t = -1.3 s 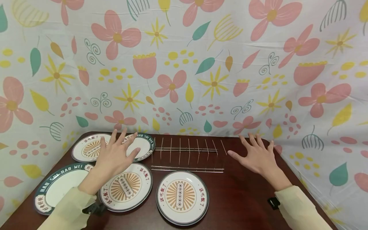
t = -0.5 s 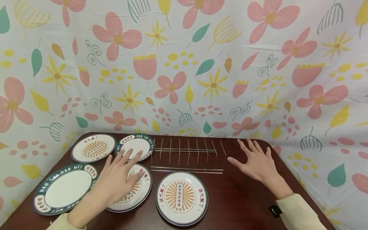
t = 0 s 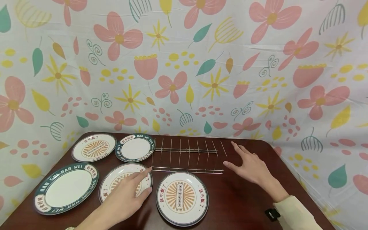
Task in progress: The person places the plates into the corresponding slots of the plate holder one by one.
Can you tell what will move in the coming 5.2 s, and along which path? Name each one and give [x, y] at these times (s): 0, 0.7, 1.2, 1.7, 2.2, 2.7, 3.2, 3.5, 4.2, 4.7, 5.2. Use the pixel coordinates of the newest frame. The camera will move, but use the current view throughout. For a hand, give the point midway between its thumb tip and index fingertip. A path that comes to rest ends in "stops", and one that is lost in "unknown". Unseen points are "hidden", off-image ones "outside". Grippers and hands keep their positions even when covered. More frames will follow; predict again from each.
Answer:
white plate with orange sunburst: [182, 199] [182, 199] [184, 199] [185, 199] [186, 199] [187, 199] [185, 199] [181, 192] [165, 160] [149, 141] [143, 135]
left hand: [158, 178] [168, 194] [169, 194] [172, 192] [171, 188] [173, 189] [174, 185] [172, 179] [154, 156] [139, 143] [135, 137]
right hand: [234, 151] [227, 150] [226, 152] [228, 149] stops

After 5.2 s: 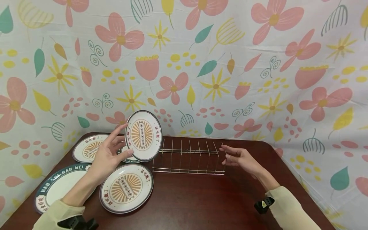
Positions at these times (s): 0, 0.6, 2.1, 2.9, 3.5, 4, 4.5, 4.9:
white plate with orange sunburst: [144, 135] [150, 138] [160, 147] stops
white plate with orange sunburst: [127, 188] [127, 188] [127, 188] [127, 188] [134, 192] [151, 197] [164, 200] [169, 203]
left hand: [136, 138] [147, 139] [162, 142] [132, 160] [127, 174] [139, 184] [152, 187] [156, 186]

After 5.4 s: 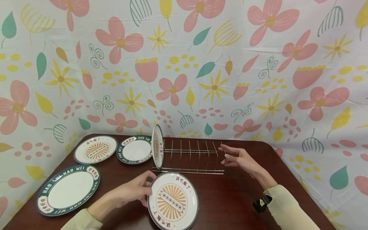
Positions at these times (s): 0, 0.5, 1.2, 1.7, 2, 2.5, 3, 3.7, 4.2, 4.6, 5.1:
white plate with orange sunburst: [173, 201] [179, 196] [173, 176] [162, 161] [158, 153] [157, 150] [160, 152] [164, 156] [163, 155] [164, 153] [165, 150]
left hand: [161, 187] [170, 178] [166, 168] [156, 157] [153, 152] [153, 150] [160, 151] [167, 152] [167, 152] [167, 151] [168, 146]

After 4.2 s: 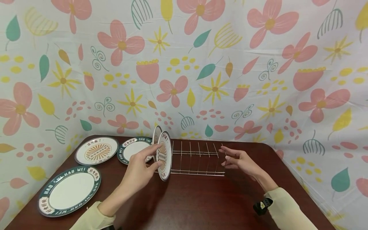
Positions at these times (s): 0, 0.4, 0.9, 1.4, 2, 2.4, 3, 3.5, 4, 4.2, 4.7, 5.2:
white plate with orange sunburst: [164, 156] [165, 154] [164, 151] [166, 148] stops
white plate with dark green rim: [70, 191] [70, 191] [70, 191] [70, 191] [70, 191] [70, 191] [70, 191] [70, 191] [77, 191] [85, 191] [104, 196] [131, 200]
left hand: [168, 153] [167, 152] [168, 147] [169, 148] [168, 148] [150, 156] [82, 173] [69, 180] [73, 180] [80, 180] [100, 182] [122, 189]

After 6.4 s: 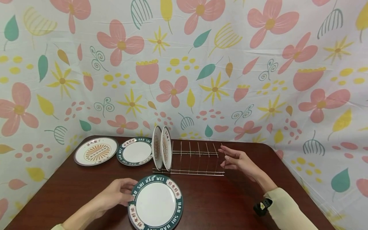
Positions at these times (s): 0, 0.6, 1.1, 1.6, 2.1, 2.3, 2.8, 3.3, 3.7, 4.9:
white plate with dark green rim: [156, 203] [165, 204] [172, 204] [170, 185] [165, 173] [165, 171] [166, 167] [170, 162] [173, 158] [176, 155]
left hand: [142, 191] [154, 186] [163, 187] [164, 177] [159, 171] [161, 169] [164, 166] [170, 161] [176, 156] [182, 152]

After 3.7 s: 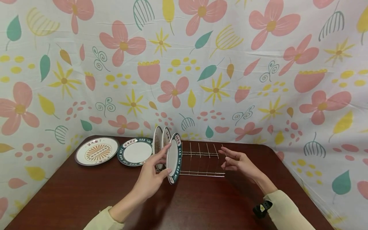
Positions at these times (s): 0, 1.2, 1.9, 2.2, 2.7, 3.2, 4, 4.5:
white plate with dark green rim: [174, 158] [176, 156] [176, 151] stops
left hand: [177, 157] [183, 153] [181, 150] [181, 149] [180, 150] [167, 156] [130, 161] [130, 161]

